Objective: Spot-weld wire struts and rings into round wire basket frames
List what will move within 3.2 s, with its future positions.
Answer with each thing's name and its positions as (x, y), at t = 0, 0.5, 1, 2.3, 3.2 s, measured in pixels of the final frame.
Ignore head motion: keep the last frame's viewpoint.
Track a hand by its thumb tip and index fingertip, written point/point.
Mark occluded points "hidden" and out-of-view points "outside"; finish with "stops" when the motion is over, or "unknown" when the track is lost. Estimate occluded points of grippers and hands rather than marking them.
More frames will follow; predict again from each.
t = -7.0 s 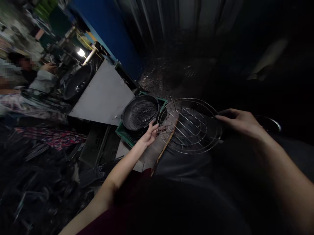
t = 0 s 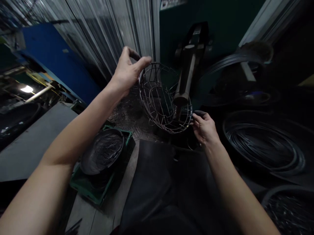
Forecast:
round wire basket with grid: (165, 98) (162, 110) (158, 112) (157, 107) (137, 162)
right hand: (192, 114)/(197, 112) (184, 121)/(185, 121) (179, 120)/(183, 122) (206, 163)/(207, 162) (141, 150)/(146, 152)

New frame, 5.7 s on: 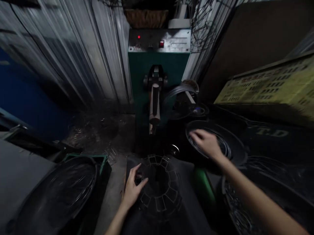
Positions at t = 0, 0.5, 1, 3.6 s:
large plain wire ring: hidden hidden (196, 168) (162, 187)
left hand: (145, 177)/(140, 164) (143, 171)/(140, 166) (127, 165)/(136, 159) (134, 178)/(137, 173)
right hand: (188, 133)/(188, 134) (183, 85)/(185, 93) (186, 151)/(186, 149) unknown

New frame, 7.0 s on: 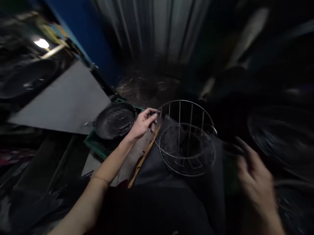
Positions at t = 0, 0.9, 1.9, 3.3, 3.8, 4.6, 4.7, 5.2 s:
wire basket frame with radial struts: (186, 151) (189, 150) (190, 148) (190, 149) (192, 143) (203, 138) (205, 139) (206, 144)
large plain wire ring: (187, 150) (189, 149) (190, 148) (191, 147) (194, 140) (207, 135) (210, 136) (209, 140)
wire ring with parallel bars: (186, 129) (190, 146) (192, 144) (192, 145) (195, 139) (210, 135) (212, 137) (212, 140)
left hand: (158, 115)/(158, 114) (175, 129)/(177, 126) (174, 128)/(177, 124) (173, 133)/(172, 123) (174, 140)/(170, 123) (191, 138)/(204, 117) (191, 139)/(206, 120) (187, 138)/(205, 128)
right hand: (237, 157)/(232, 143) (216, 152)/(216, 146) (218, 153)/(219, 146) (209, 163)/(216, 155) (209, 158)/(215, 138) outside/(312, 227) (305, 226)/(307, 226) (300, 190)/(291, 202)

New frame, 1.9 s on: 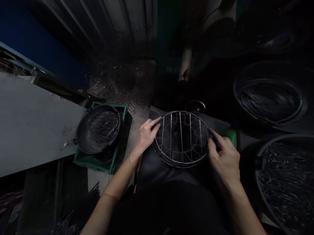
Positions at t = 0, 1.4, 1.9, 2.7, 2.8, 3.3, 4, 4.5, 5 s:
wire basket frame with radial struts: (182, 140) (182, 140) (182, 133) (191, 125) (194, 126) (196, 130) (192, 114) (191, 109) (189, 98)
large plain wire ring: (182, 140) (182, 138) (183, 130) (195, 120) (198, 121) (198, 125) (194, 108) (192, 103) (190, 92)
wire ring with parallel bars: (182, 136) (182, 137) (184, 129) (198, 121) (201, 122) (201, 125) (195, 107) (192, 102) (190, 91)
small wire clip: hidden hidden hidden hidden hidden hidden hidden (198, 102) (189, 94)
left hand: (159, 125)/(161, 118) (159, 131)/(155, 118) (163, 138)/(152, 122) (179, 129)/(187, 103) (179, 131)/(189, 106) (175, 131)/(190, 114) (170, 117)/(180, 98) (171, 113)/(184, 96) (172, 105)/(181, 89)
right hand: (210, 140)/(209, 129) (203, 151)/(208, 137) (202, 144)/(203, 121) (301, 173)/(298, 170) (293, 171)/(293, 169) (285, 142)/(278, 153) (223, 144)/(219, 142) (196, 104)/(197, 107) (189, 99)/(189, 100)

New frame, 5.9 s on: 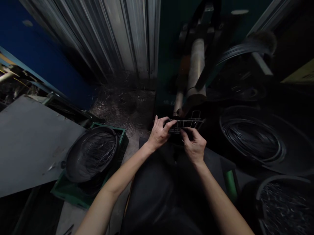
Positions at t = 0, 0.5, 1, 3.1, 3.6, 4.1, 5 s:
wire basket frame with radial struts: (185, 126) (186, 124) (185, 123) (181, 164) (179, 161) (183, 162) (185, 137)
large plain wire ring: (185, 122) (186, 120) (185, 120) (181, 159) (179, 157) (183, 157) (185, 132)
wire ring with parallel bars: (185, 121) (186, 120) (185, 119) (181, 159) (179, 156) (183, 156) (185, 132)
left hand: (167, 131)/(175, 121) (168, 129)/(176, 119) (168, 127)/(175, 117) (167, 167)/(172, 146) (163, 162)/(170, 146) (168, 161)/(173, 146) (167, 140)/(176, 128)

